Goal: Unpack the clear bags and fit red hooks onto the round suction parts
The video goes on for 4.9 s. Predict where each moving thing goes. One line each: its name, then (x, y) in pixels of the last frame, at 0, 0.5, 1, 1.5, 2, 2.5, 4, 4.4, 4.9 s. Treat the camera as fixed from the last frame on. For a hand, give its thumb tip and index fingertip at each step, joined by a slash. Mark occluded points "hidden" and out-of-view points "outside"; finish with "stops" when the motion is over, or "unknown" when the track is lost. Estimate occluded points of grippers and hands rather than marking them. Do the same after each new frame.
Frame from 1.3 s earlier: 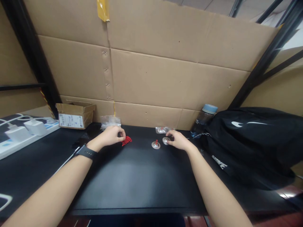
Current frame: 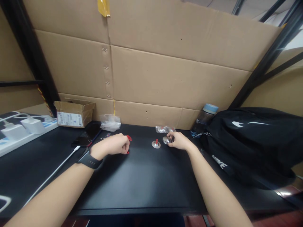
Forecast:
round silver suction disc: (167, 140) (164, 135) (148, 139) (147, 138) (146, 138) (146, 140) (147, 138) (147, 140) (150, 138)
left hand: (125, 152)/(126, 154) (143, 142)/(142, 141) (144, 138)/(145, 139) (145, 137)/(145, 138) (144, 138)/(145, 138) (143, 133)/(145, 135) (145, 137)/(145, 139) (145, 139)/(145, 140) (138, 134)/(138, 132)
right hand: (169, 145)/(167, 138) (164, 140)/(160, 132) (149, 147)/(148, 134) (147, 146)/(148, 136) (145, 145)/(147, 136) (148, 142)/(147, 143) (150, 137)/(150, 138) (149, 139)/(147, 135) (150, 139)/(150, 133)

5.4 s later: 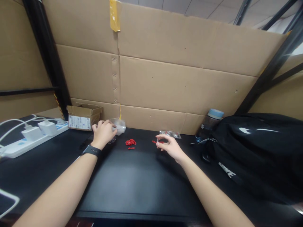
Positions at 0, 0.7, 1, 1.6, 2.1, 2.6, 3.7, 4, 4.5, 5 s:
round silver suction disc: (158, 143) (159, 141) (162, 137) (162, 151) (159, 151) (155, 149) (152, 147) stops
silver suction disc with red hook: hidden hidden hidden (161, 152) (156, 151) (154, 150) hidden hidden hidden hidden
small red hook: (154, 142) (156, 140) (159, 137) (163, 152) (159, 151) (156, 149) hidden hidden hidden hidden
left hand: (117, 129)/(116, 129) (117, 122)/(117, 122) (149, 146)/(149, 149) (150, 157)/(157, 155) (147, 160)/(155, 158) (146, 161)/(155, 158) (146, 163)/(155, 157) (148, 156)/(151, 158) (147, 146)/(147, 148) (146, 145)/(150, 144)
right hand: (157, 144)/(156, 138) (158, 143)/(158, 136) (162, 141)/(162, 135) (161, 159)/(156, 150) (156, 158)/(154, 147) (156, 155)/(156, 144) (154, 144)/(156, 141) (155, 147)/(154, 143) (158, 147)/(157, 148) (161, 147)/(155, 138)

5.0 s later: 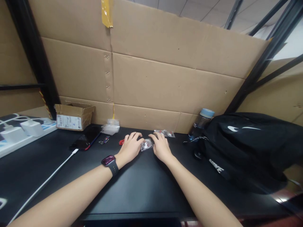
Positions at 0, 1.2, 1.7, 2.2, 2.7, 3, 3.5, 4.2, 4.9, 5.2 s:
round silver suction disc: (147, 145) (146, 140) (145, 144) (144, 146) (144, 146) (143, 145) (145, 145) (143, 147) (149, 133) (149, 133)
small clear plastic bag: (147, 144) (146, 139) (145, 143) (144, 144) (144, 145) (143, 145) (145, 145) (142, 146) (149, 132) (148, 132)
left hand: (140, 144)/(145, 143) (140, 142)/(142, 135) (142, 144)/(142, 137) (140, 145)/(141, 138) (144, 149)/(146, 138) (145, 149)/(145, 137) (143, 148)/(146, 136) (140, 142)/(142, 134) (127, 136)/(130, 135) (127, 146)/(126, 145)
right hand: (156, 145)/(149, 137) (153, 139)/(152, 133) (147, 147)/(146, 139) (150, 147)/(149, 142) (148, 147)/(146, 138) (146, 149)/(144, 139) (146, 150)/(145, 143) (147, 149)/(143, 147) (145, 143)/(147, 136) (153, 142)/(151, 134)

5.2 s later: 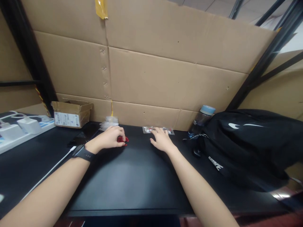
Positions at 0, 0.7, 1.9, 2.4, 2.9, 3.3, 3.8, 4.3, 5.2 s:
round silver suction disc: (165, 141) (164, 141) (141, 138) (141, 138) (142, 138) (142, 139) (142, 139) (142, 138) (143, 136)
left hand: (125, 143)/(124, 142) (137, 142)/(137, 142) (140, 138)/(141, 139) (140, 138)/(140, 138) (141, 140)/(142, 141) (141, 139)/(141, 141) (142, 139)/(141, 141) (141, 138)/(142, 139) (143, 139)/(144, 133)
right hand: (151, 139)/(150, 132) (163, 146)/(161, 140) (141, 146)/(145, 133) (141, 145)/(148, 131) (143, 141)/(147, 134) (141, 146)/(148, 132) (141, 146)/(148, 132) (141, 145)/(149, 132) (147, 138)/(147, 137)

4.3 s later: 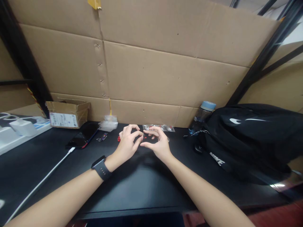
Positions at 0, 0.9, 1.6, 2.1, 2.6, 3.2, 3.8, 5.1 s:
round silver suction disc: (143, 137) (144, 135) (147, 146) stops
round silver suction disc: (164, 139) (164, 139) (164, 139) (164, 139) (165, 139) (157, 133) (143, 134) (144, 136)
small red hook: hidden hidden hidden hidden hidden (132, 130) (139, 134) (143, 136)
left hand: (142, 137)/(143, 137) (144, 137)/(145, 131) (126, 130)/(129, 131) (126, 137)/(127, 136) (127, 136)/(126, 138) (131, 130)/(131, 131) (139, 135)/(139, 136) (142, 137)/(142, 137)
right hand: (142, 144)/(150, 130) (148, 136)/(148, 135) (152, 141)/(146, 139) (162, 140)/(159, 134) (165, 143)/(162, 136) (157, 139)/(155, 132) (145, 142)/(145, 131) (146, 137)/(144, 138)

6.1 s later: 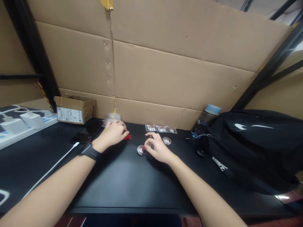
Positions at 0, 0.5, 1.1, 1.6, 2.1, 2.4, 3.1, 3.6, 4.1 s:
round silver suction disc: (150, 147) (150, 147) (150, 147) (150, 147) (150, 147) (151, 146) (148, 140) (148, 140) (152, 141)
round silver suction disc: (141, 150) (142, 151) (142, 151) (142, 151) (142, 151) (142, 150) (145, 140) (145, 140) (153, 142)
small clear plastic bag: hidden hidden hidden (110, 122) (146, 136) stops
left hand: (129, 132)/(127, 134) (111, 129)/(113, 125) (109, 129)/(112, 129) (110, 123)/(111, 124) (143, 137)/(143, 137) (145, 150)/(146, 149) (145, 139)/(144, 141) (145, 139)/(145, 141) (142, 145)/(146, 143)
right hand: (146, 147)/(146, 148) (149, 145)/(147, 141) (151, 143)/(150, 140) (151, 143)/(150, 140) (152, 146)/(151, 145) (152, 145)/(151, 146) (148, 139)/(150, 140) (145, 144)/(145, 136) (151, 148)/(150, 137)

